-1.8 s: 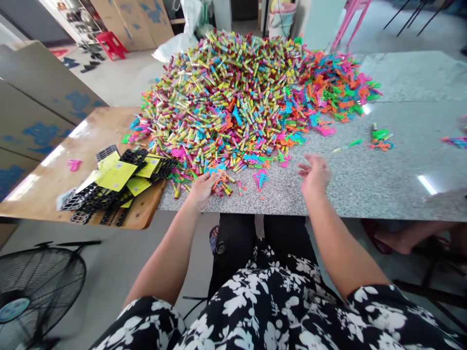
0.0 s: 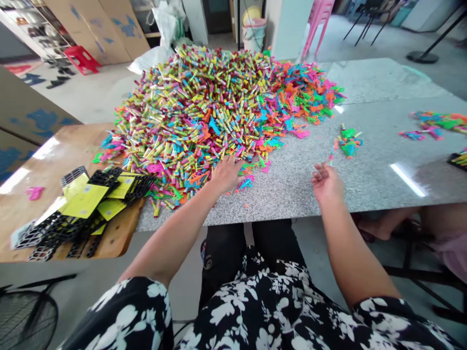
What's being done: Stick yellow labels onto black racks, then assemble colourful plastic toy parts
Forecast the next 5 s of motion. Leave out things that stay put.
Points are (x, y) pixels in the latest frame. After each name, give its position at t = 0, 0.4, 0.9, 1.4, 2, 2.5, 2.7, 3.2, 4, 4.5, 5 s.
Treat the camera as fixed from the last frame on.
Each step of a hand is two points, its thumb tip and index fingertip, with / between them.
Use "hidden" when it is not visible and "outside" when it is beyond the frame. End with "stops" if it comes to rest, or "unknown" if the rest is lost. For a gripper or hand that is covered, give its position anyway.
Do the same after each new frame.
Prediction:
blue and orange toy gun: (331, 157) (361, 156) stops
pink and blue toy gun: hidden hidden hidden hidden hidden hidden (196, 188) (193, 192) (217, 187) (231, 191) (323, 159)
orange and green toy gun: hidden hidden hidden hidden hidden hidden (189, 182) (192, 182) (210, 178) (224, 181) (207, 182)
left hand: (245, 177)/(244, 163) (243, 171)/(245, 165) (244, 180)/(248, 169) (242, 186)/(245, 177) (244, 181)/(245, 162) unknown
right hand: (319, 165)/(318, 166) (278, 173)/(276, 174) (266, 184)/(264, 183) (250, 183)/(251, 172) (246, 168)/(249, 161) (235, 164)/(230, 161) (231, 175)/(230, 174) (227, 184)/(231, 184) (237, 181)/(237, 179) (243, 184)/(241, 182) (289, 160)/(286, 159)

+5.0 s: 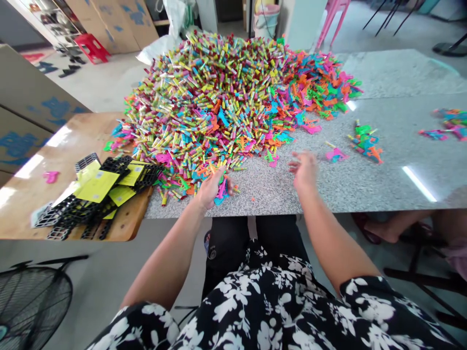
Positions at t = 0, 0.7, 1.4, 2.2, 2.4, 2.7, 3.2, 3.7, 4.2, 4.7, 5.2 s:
pink and blue toy gun: (336, 155) (344, 145) stops
orange and green toy gun: (215, 172) (220, 175) (225, 177) (230, 175) (229, 175) (230, 176) (240, 176) (336, 141) stops
pink and blue toy gun: (221, 191) (221, 193) (227, 197) (232, 198) (231, 198) (231, 198) (231, 203) (225, 185) (221, 182) (231, 181) (232, 180)
left hand: (225, 165)/(230, 175) (227, 174)/(229, 167) (237, 179)/(236, 200) (242, 180)/(239, 203) (241, 181)/(238, 203) (242, 182)/(238, 205) (249, 186)/(245, 199) (224, 169)/(223, 159) (214, 159)/(209, 152) (225, 157)/(219, 148) (226, 156)/(219, 147)
right hand: (299, 155)/(295, 153) (233, 175)/(234, 174) (242, 175)/(239, 175) (249, 173)/(248, 179) (250, 174)/(248, 179) (250, 174)/(250, 180) (259, 173)/(260, 178) (243, 167)/(238, 161) (237, 168)/(241, 173) (244, 177)/(249, 175) (246, 178)/(248, 178)

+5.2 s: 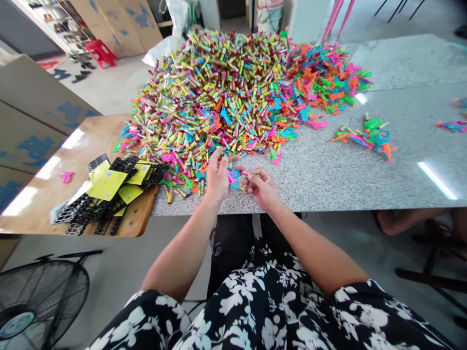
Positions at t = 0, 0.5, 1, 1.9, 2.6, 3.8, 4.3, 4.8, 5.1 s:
pink and blue toy gun: (234, 178) (241, 178) (277, 168) (444, 129) hidden hidden hidden hidden hidden
blue and pink toy gun: hidden hidden hidden hidden (235, 165) (234, 169) (219, 179) (200, 181) (206, 182)
left hand: (228, 154)/(221, 145) (230, 157)/(224, 146) (260, 157)/(255, 146) (272, 150)/(281, 145) (218, 166)/(215, 166) (217, 177)/(215, 173) (225, 181)/(223, 180) (207, 181)/(205, 180) (211, 179)/(209, 179)
right hand: (248, 176)/(251, 176) (250, 181)/(252, 183) (286, 177)/(288, 183) (330, 163)/(324, 165) (249, 174)/(245, 173) (247, 165)/(249, 170) (228, 172)/(229, 173) (237, 190)/(237, 186) (229, 183)/(232, 183)

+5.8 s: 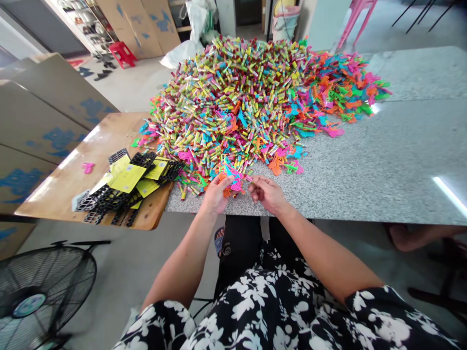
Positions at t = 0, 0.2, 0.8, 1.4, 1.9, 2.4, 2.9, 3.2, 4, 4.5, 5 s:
blue and pink toy gun: (235, 178) (236, 178) (240, 180) (340, 151) (384, 151) stops
orange and pink toy gun: hidden hidden hidden (244, 187) (231, 182) (236, 184) (241, 187) (242, 186) (251, 195) (258, 192) (342, 134)
left hand: (235, 178)/(232, 175) (236, 178)/(233, 176) (242, 178)/(236, 178) (249, 181)/(249, 179) (240, 184)/(235, 179) (247, 190)/(243, 190) (252, 194)/(249, 195) (251, 195)/(249, 196) (259, 204)/(251, 203) (261, 183)/(263, 192) (243, 178)/(244, 178)
right hand: (252, 179)/(249, 181) (253, 179)/(250, 181) (255, 183)/(253, 185) (319, 157)/(315, 160) (247, 180)/(243, 174) (249, 168)/(252, 167) (250, 178)/(245, 178) (250, 176)/(248, 180) (254, 185)/(257, 188) (272, 173)/(270, 176) (280, 165)/(278, 165)

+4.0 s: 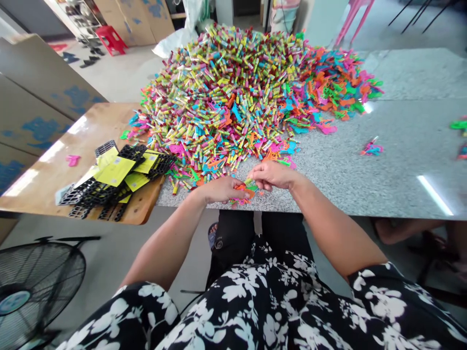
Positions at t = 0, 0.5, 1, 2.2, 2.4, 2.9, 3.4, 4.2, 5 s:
orange and pink toy gun: (243, 191) (249, 188) (332, 132) stops
green and blue toy gun: hidden hidden (236, 167) (229, 165) (239, 164) (237, 166) (238, 164) (240, 168) (367, 162)
orange and green toy gun: hidden hidden (235, 183) hidden hidden (233, 184) (233, 187) (240, 193) (229, 179)
left hand: (251, 199)/(243, 199) (254, 179)/(256, 188) (236, 173)/(237, 174) (235, 165)/(236, 167) (241, 167)/(242, 172) (235, 163)/(235, 173) (238, 164)/(238, 168) (241, 170)/(239, 173) (229, 167)/(235, 173)
right hand: (246, 180)/(250, 183) (264, 168)/(262, 172) (273, 161)/(271, 161) (237, 180)/(239, 182) (243, 173)/(245, 176) (249, 167)/(251, 168) (249, 173)/(248, 175) (252, 175)/(249, 182) (262, 160)/(259, 158)

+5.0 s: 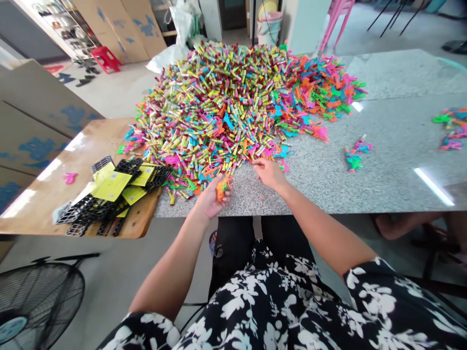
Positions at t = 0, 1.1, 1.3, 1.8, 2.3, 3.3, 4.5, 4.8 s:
green and blue toy gun: (354, 161) (354, 161) (354, 161) (354, 161) (354, 161) (334, 161) (325, 167) (325, 167)
orange and green toy gun: (223, 188) (220, 181) (227, 182) (235, 181) (239, 183) (403, 138) stops
left hand: (224, 175)/(231, 180) (224, 174)/(220, 176) (229, 175)/(226, 175) (236, 175)/(232, 175) (239, 174)/(234, 175) (277, 156)/(282, 149) (236, 170)/(237, 168) (239, 177)/(239, 181)
right hand: (256, 165)/(253, 164) (239, 177)/(237, 174) (241, 174)/(243, 176) (248, 178)/(250, 176) (250, 185)/(250, 180) (315, 164)/(315, 156) (247, 171)/(251, 171) (255, 157)/(258, 159)

